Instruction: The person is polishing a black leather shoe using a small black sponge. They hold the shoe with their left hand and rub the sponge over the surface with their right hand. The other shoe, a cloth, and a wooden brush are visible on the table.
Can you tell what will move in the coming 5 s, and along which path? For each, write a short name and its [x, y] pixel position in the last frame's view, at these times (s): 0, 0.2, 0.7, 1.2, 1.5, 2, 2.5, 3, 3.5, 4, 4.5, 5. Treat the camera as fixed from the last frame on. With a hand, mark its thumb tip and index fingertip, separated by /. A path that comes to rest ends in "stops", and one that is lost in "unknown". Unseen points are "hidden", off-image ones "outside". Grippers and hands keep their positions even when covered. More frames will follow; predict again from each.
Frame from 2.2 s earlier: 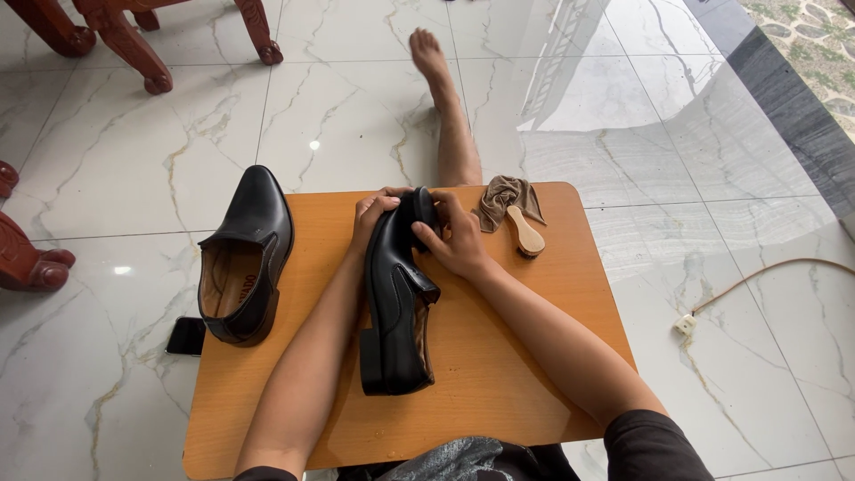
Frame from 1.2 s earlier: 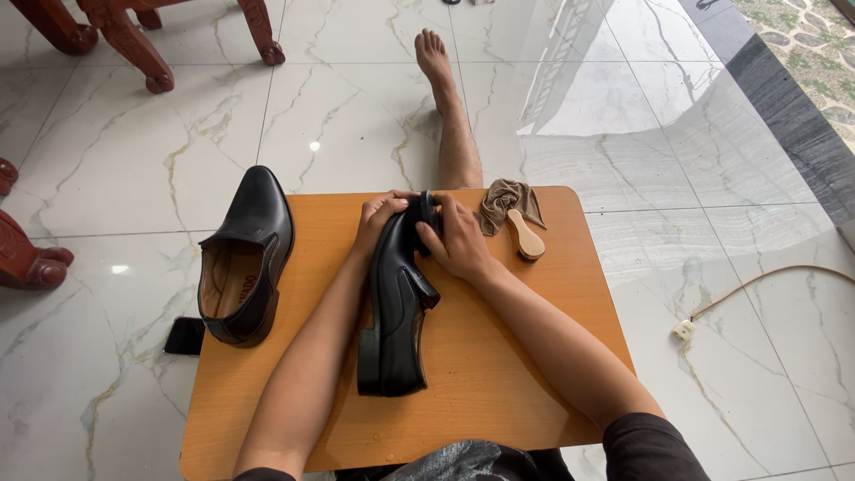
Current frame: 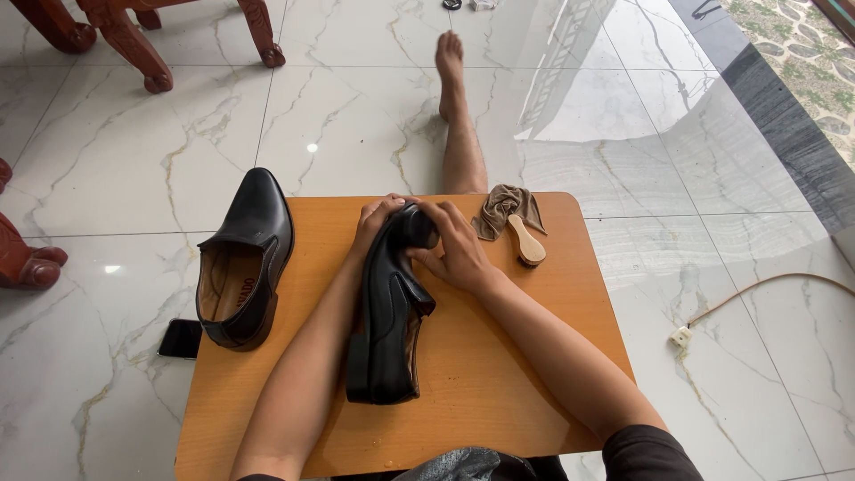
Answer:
small round black sponge: [419, 228] [425, 211] [420, 224] [406, 237] [415, 229] [411, 239] [420, 230] [420, 230] [409, 239] [422, 224] [404, 240] [424, 218]
right hand: [411, 242]/[429, 196] [412, 237]/[428, 188] [411, 240]/[425, 191] [402, 258]/[407, 208] [408, 247]/[416, 199] [403, 265]/[426, 228] [404, 263]/[425, 227] [404, 254]/[424, 217] [400, 269]/[419, 233] [405, 249]/[426, 216] [398, 260]/[417, 225] [405, 248]/[429, 222]

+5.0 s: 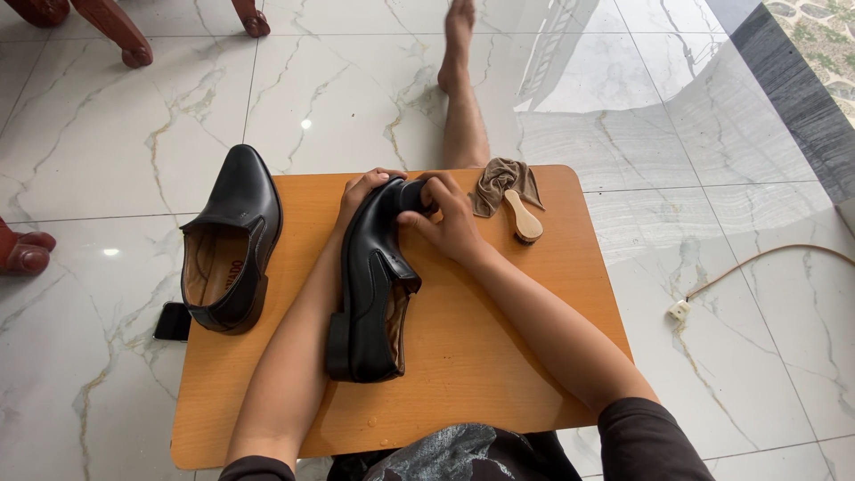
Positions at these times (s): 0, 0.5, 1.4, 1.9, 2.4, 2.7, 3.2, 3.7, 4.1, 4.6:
small round black sponge: [413, 198] [398, 217] [410, 198] [390, 227] [411, 199] [409, 201] [402, 214] [408, 203] [412, 196] [404, 210]
right hand: [394, 230]/[418, 202] [394, 234]/[413, 197] [391, 228]/[411, 178] [381, 253]/[394, 194] [392, 231]/[410, 183] stops

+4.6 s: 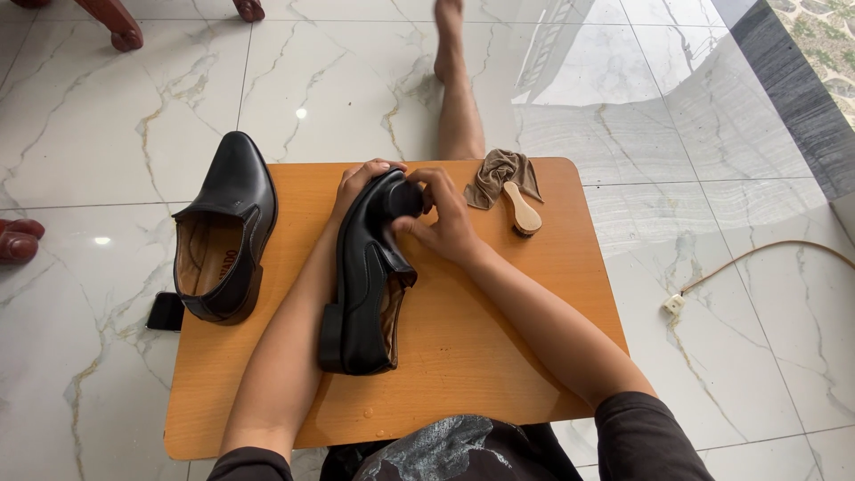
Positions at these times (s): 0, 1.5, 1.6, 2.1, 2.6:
small round black sponge: [405, 200] [398, 200] [404, 196] [395, 204] [389, 217]
right hand: [392, 220]/[413, 175] [387, 230]/[399, 176] [392, 218]/[401, 173] [401, 203]/[406, 169] [389, 228]/[396, 196]

